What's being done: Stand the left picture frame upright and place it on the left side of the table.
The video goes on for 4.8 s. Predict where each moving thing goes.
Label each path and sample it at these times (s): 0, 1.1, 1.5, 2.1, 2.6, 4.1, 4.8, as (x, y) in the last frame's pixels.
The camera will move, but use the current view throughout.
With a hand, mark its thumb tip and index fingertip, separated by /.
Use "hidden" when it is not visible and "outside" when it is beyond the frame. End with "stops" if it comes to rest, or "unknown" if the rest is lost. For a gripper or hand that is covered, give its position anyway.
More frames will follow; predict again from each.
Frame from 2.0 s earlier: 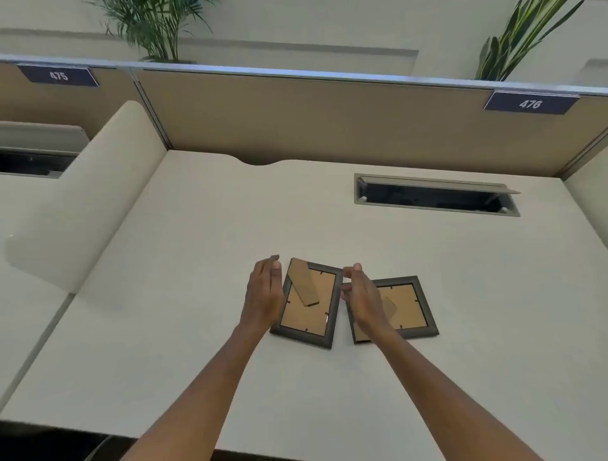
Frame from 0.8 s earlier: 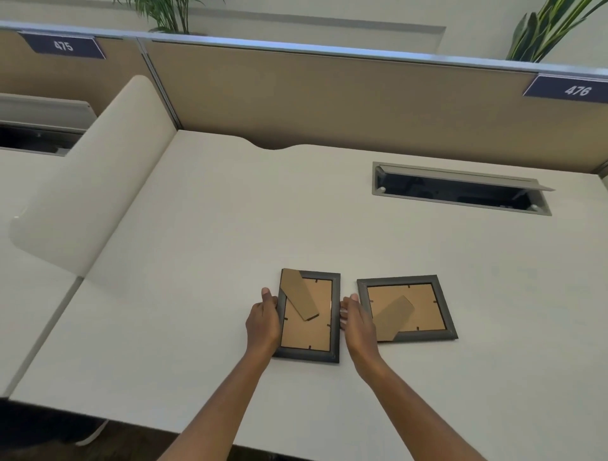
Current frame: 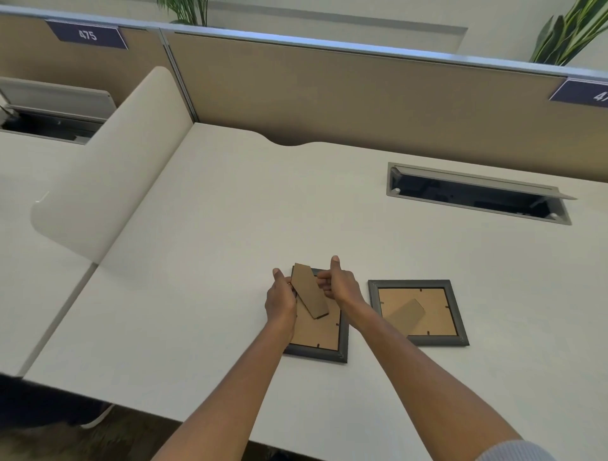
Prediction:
dark picture frame with teal donut print: (317, 314) (318, 315) (318, 315) (320, 306) (312, 289) (310, 271) (308, 269)
left hand: (276, 270)/(299, 280) (266, 270)/(295, 282) (286, 299)/(293, 314) (286, 298)/(289, 293) (280, 277)/(279, 280) (273, 256)/(276, 280) (310, 308)/(321, 310)
right hand: (335, 257)/(315, 277) (358, 269)/(341, 284) (358, 318)/(354, 327) (355, 309)/(352, 296) (350, 299)/(349, 283) (343, 278)/(345, 269) (407, 299)/(405, 298)

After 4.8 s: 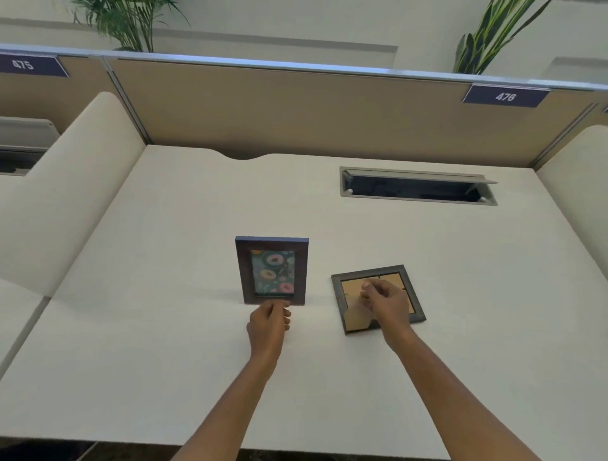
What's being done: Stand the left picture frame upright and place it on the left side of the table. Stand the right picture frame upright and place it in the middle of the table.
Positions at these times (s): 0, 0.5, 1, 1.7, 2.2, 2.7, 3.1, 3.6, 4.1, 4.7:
dark picture frame with yellow emoji print: (377, 298) (378, 298) (382, 299) (383, 299) (383, 300) (380, 296) (386, 276) (382, 260) stops
left hand: (278, 306)/(289, 307) (349, 300)/(351, 291) (356, 291)/(363, 287) (358, 285)/(355, 287) (370, 261)/(368, 266) (378, 256)/(372, 278) (374, 236)/(372, 258) (357, 218)/(354, 252) (361, 225)/(358, 252) (372, 228)/(370, 254)
right hand: (366, 285)/(364, 284) (386, 319)/(384, 316) (382, 313)/(385, 309) (387, 313)/(389, 313) (410, 326)/(406, 326) (408, 317)/(406, 315) (417, 288)/(418, 288) (412, 276)/(415, 268) (414, 279)/(417, 272) (423, 281)/(420, 268)

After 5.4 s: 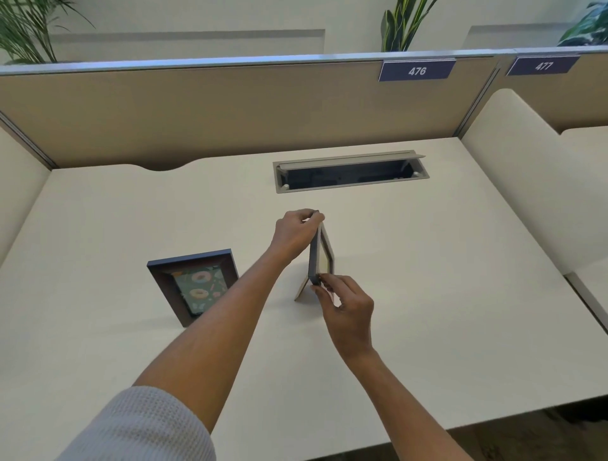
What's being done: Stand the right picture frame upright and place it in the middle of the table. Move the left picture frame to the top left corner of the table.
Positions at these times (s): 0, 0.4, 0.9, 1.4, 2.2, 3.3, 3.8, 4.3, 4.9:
dark picture frame with teal donut print: (198, 288) (198, 288) (198, 288) (198, 288) (198, 288) (198, 288) (198, 288) (201, 289) (187, 264)
dark picture frame with yellow emoji print: (321, 255) (325, 256) (327, 253) (323, 253) (294, 268) stops
left hand: (319, 213)/(320, 215) (307, 211)/(310, 221) (346, 307)/(315, 291) (337, 277)/(308, 268) (254, 263)/(262, 254) (214, 313)/(229, 294) (99, 315)/(125, 297) (152, 311)/(165, 299) (131, 288)/(159, 276)
right hand: (318, 286)/(322, 273) (315, 278)/(330, 263) (342, 210)/(327, 218) (346, 219)/(328, 228) (331, 258)/(314, 260) (327, 296)/(337, 273) (234, 308)/(234, 288) (234, 297)/(246, 285) (229, 265)/(225, 263)

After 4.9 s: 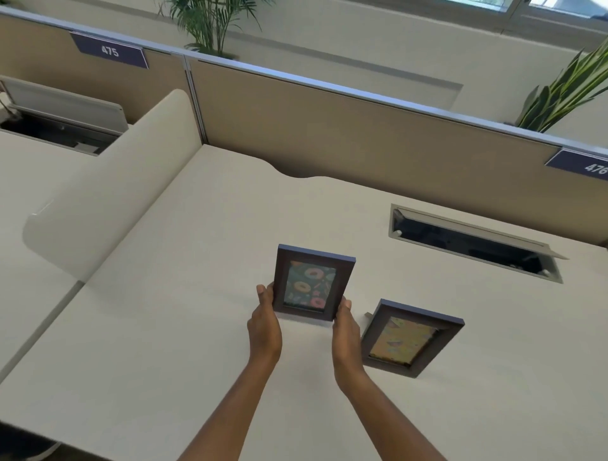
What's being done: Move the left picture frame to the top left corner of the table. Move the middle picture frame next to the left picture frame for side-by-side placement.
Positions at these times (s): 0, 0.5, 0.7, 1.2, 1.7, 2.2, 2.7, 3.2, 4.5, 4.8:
dark picture frame with teal donut print: (310, 283) (279, 213) (266, 199) (248, 176) (244, 177) stops
dark picture frame with yellow emoji print: (405, 339) (405, 339) (405, 339) (405, 339) (405, 339) (405, 339) (405, 339) (405, 339) (395, 287) (375, 253)
left hand: (260, 287)/(275, 280) (234, 221)/(249, 220) (222, 207)/(236, 207) (208, 181)/(223, 184) (213, 186)/(226, 191) (248, 218)/(222, 210) (299, 309)/(291, 282) (349, 346)/(346, 314) (361, 293)/(354, 278) (347, 260)/(351, 254)
right hand: (346, 300)/(334, 293) (315, 219)/(298, 220) (297, 204)/(286, 207) (273, 178)/(261, 186) (264, 201)/(267, 181) (268, 222)/(282, 209) (301, 343)/(307, 316) (444, 395)/(436, 393) (428, 300)/(405, 290) (406, 264)/(385, 256)

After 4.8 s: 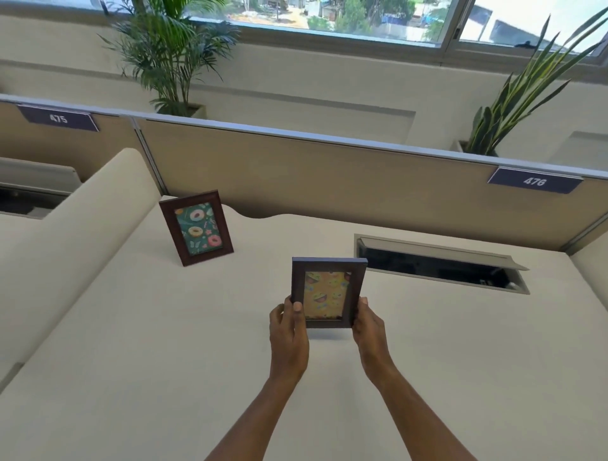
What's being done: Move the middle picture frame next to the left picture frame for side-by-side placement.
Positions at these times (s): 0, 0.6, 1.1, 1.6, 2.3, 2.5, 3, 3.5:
dark picture frame with yellow emoji print: (326, 293) (280, 234) (262, 214) (258, 216) (256, 220) stops
left hand: (298, 304)/(303, 297) (255, 239)/(260, 238) (241, 218)/(248, 225) (247, 233)/(233, 232) (260, 260)/(238, 252) (261, 258)/(239, 252) (263, 258)/(239, 255) (270, 258)/(239, 254)
right hand: (361, 298)/(340, 293) (309, 239)/(291, 239) (287, 214)/(273, 217) (281, 220)/(272, 221) (279, 232)/(277, 228) stops

